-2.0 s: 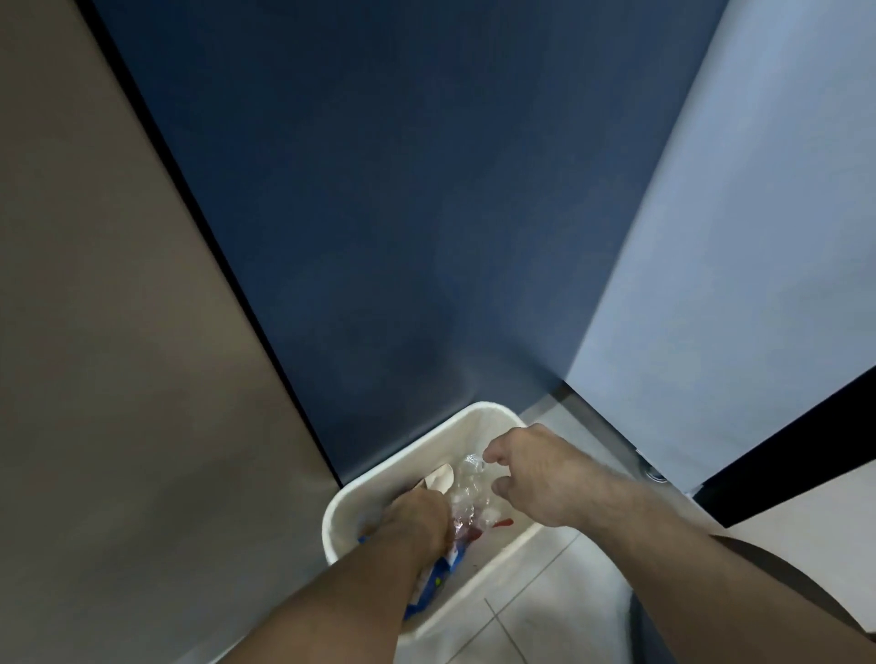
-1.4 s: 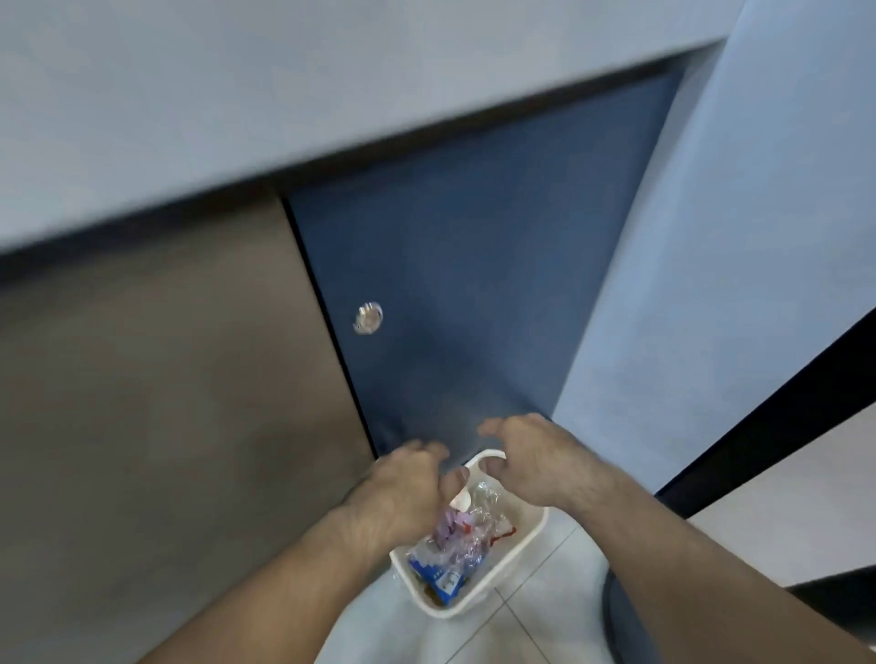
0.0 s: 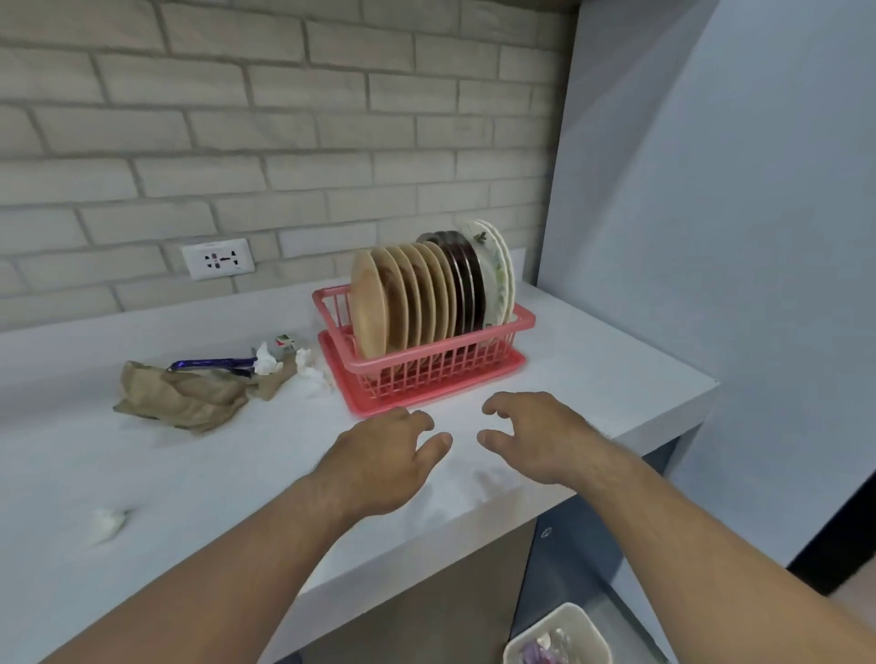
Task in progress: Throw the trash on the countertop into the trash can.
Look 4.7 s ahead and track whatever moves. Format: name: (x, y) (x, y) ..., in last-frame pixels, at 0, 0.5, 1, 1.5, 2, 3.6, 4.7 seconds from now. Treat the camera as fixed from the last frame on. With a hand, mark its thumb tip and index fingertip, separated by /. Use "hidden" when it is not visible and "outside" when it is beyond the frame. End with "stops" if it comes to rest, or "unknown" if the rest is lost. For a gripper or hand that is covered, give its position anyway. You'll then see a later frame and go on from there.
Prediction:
small white tissue ball: (105, 524) (105, 524) (104, 510) (103, 497) hidden hidden (568, 482)
large crumpled brown paper: (181, 396) (181, 396) (181, 396) (181, 396) (168, 396) (296, 431) (609, 484)
left hand: (449, 432)/(435, 418) (340, 411)/(337, 408) (183, 481)/(200, 466) (122, 502)/(132, 499) (89, 414)/(74, 435) (239, 390)/(235, 408) (566, 484)/(571, 471)
right hand: (480, 428)/(483, 403) (374, 413)/(380, 393) (267, 439)/(284, 419) (206, 452)/(230, 432) (156, 420)/(167, 407) (305, 421)/(273, 406) (605, 491)/(602, 486)

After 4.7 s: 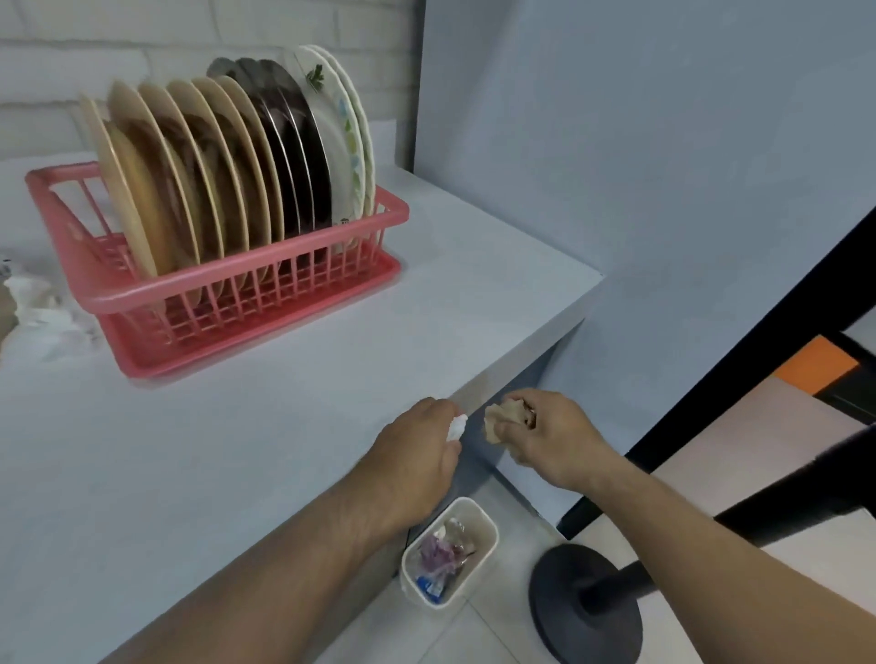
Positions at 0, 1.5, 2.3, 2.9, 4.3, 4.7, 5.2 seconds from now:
small white tissue ball: (457, 427) (437, 551) (432, 552) stops
large crumpled brown paper: (505, 418) (446, 546) (456, 542) stops
left hand: (454, 429)/(461, 409) (438, 550)/(436, 545) (451, 535)/(449, 544) (524, 447)/(512, 463) (124, 352)/(142, 388) outside outside
right hand: (500, 424)/(497, 418) (450, 548)/(454, 551) (470, 526)/(462, 517) (532, 436)/(520, 421) (236, 325)/(231, 337) (21, 296)/(43, 297) outside

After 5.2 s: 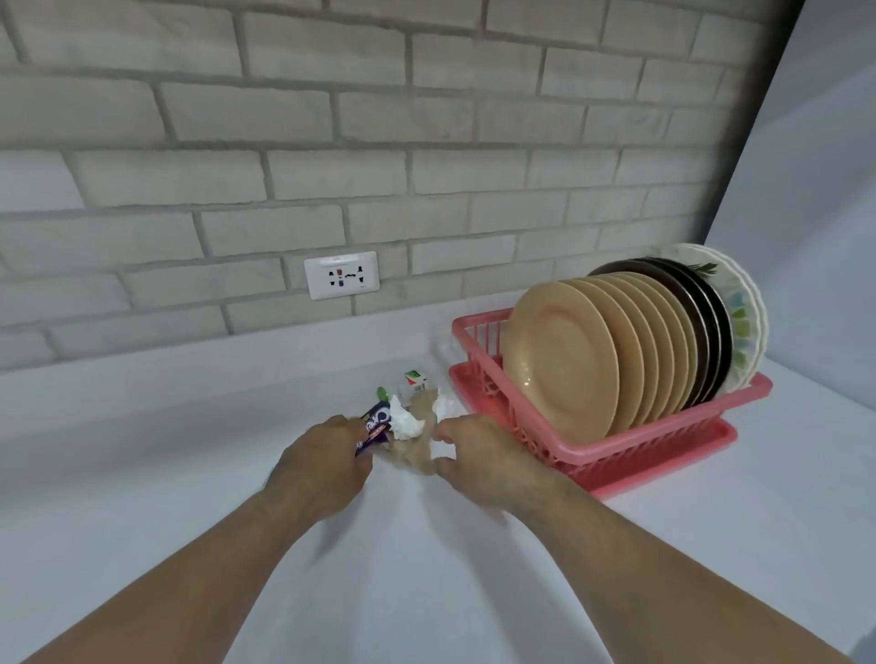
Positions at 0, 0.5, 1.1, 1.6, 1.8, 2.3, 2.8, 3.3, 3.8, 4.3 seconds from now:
purple cookie wrapper: (372, 427) (366, 429) (341, 410) (361, 414) (366, 410) (360, 423) (436, 468) (767, 609) outside outside
crumpled white tissue: (405, 420) (394, 419) (413, 401) (441, 430) (445, 434) (457, 445) (513, 482) (672, 579) outside outside
left hand: (363, 443)/(363, 444) (364, 438)/(361, 413) (357, 402)/(341, 418) (357, 409)/(371, 388) (365, 404)/(373, 414) (353, 429)/(351, 440) (433, 451)/(442, 452) (746, 556)/(726, 590) outside outside
right hand: (434, 454)/(433, 446) (385, 432)/(401, 410) (421, 412)/(406, 393) (450, 431)/(436, 437) (432, 442)/(447, 460) (450, 436)/(457, 445) (501, 467)/(508, 499) (834, 585)/(850, 627) outside outside

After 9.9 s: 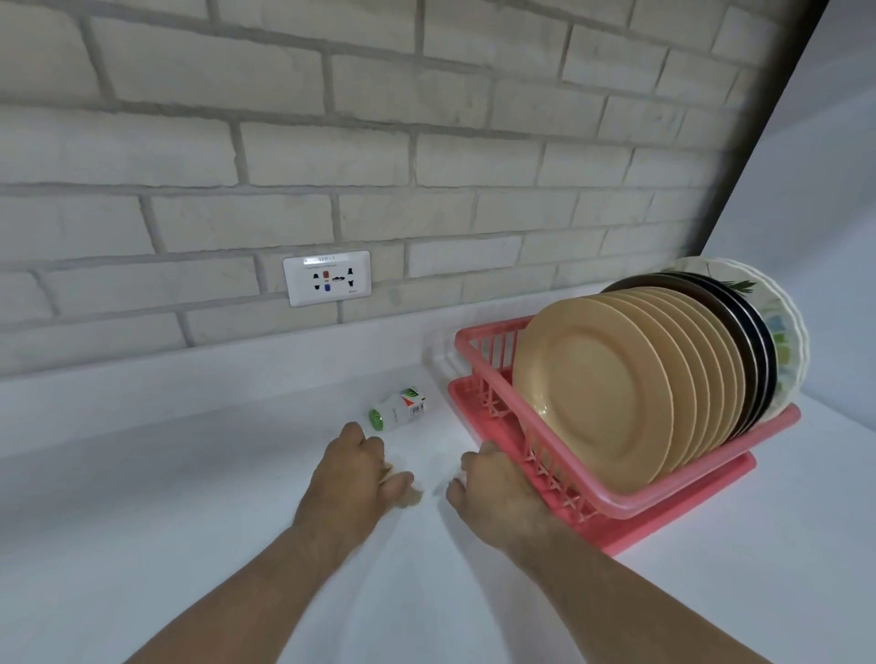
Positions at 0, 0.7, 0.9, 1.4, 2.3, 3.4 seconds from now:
loose white tissue: (455, 452) (457, 463) (445, 453) (496, 470) outside outside
small clear bottle with green label: (396, 409) (416, 410) (412, 431) (450, 448) outside outside
left hand: (406, 467)/(380, 469) (422, 419)/(389, 412) (416, 446)/(383, 424) (447, 484)/(454, 416) outside outside
right hand: (457, 476)/(465, 478) (463, 461)/(457, 456) (457, 453)/(451, 450) (517, 476)/(508, 473) outside outside

